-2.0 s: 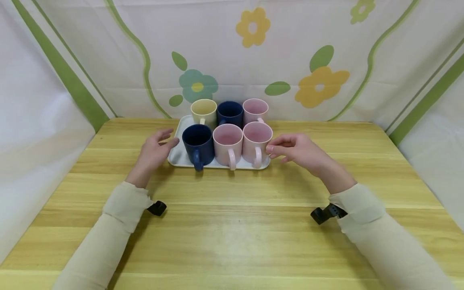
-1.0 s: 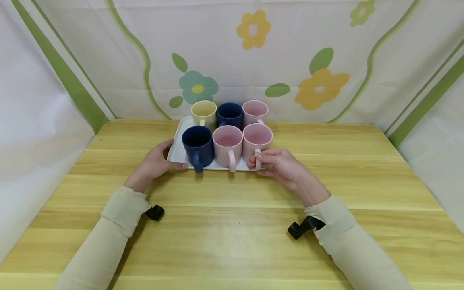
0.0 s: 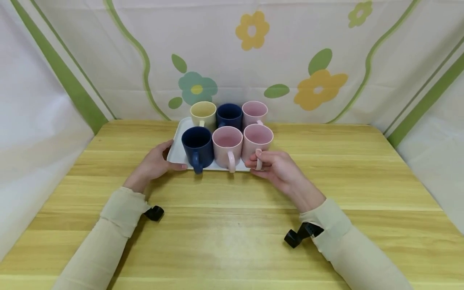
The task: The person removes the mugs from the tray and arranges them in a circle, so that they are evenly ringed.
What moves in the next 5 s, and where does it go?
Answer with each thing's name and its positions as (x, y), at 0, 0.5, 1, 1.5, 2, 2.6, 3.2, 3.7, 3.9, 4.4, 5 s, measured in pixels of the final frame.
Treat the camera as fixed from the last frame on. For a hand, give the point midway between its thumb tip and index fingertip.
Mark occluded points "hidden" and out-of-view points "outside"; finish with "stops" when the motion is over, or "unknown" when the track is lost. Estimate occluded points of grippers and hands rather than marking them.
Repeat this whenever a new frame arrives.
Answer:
pink mug: (257, 144) (262, 142) (275, 128) (290, 121) (301, 120) (306, 124) (305, 124) (307, 122) stops
right hand: (253, 155) (258, 150) (274, 141) (293, 134) (305, 131) (311, 134) (308, 135) (309, 132) (309, 130) (318, 124) (294, 122)

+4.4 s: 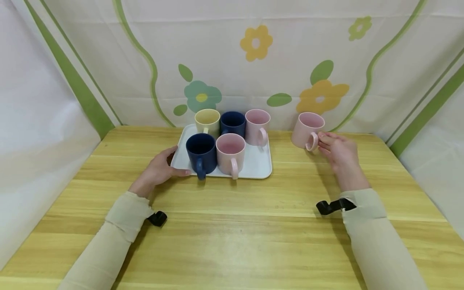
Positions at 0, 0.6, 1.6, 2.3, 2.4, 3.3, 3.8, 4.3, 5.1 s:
pink mug: (231, 154) (231, 154) (231, 154) (231, 154) (231, 154) (233, 154) (238, 154) (242, 152) (282, 131)
right hand: (320, 132) (296, 129) (250, 157) (235, 169) (235, 170) (236, 170) (240, 167) (239, 160) (271, 137)

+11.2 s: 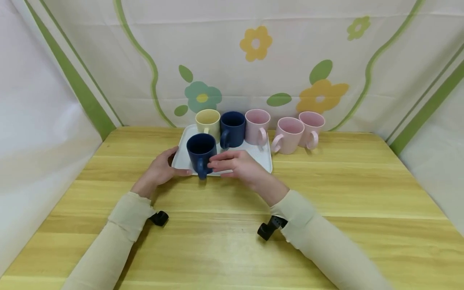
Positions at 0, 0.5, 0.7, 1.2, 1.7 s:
dark blue mug: (202, 154) (202, 154) (202, 151) (207, 152) (213, 152)
right hand: (211, 162) (193, 171) (194, 171) (209, 164) (222, 162)

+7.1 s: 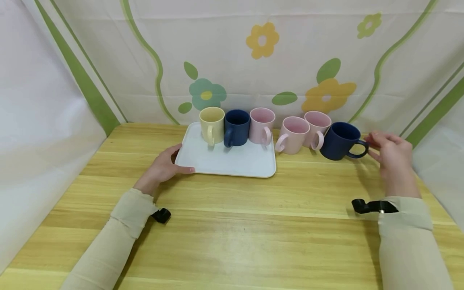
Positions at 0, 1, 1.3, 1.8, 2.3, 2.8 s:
right hand: (373, 130) (306, 120) (283, 124) (270, 126) (263, 130) (254, 136)

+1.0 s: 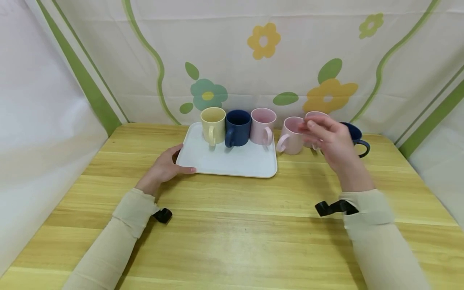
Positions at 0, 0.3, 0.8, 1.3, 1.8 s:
right hand: (308, 120) (284, 124) (271, 127) (264, 130) (255, 136)

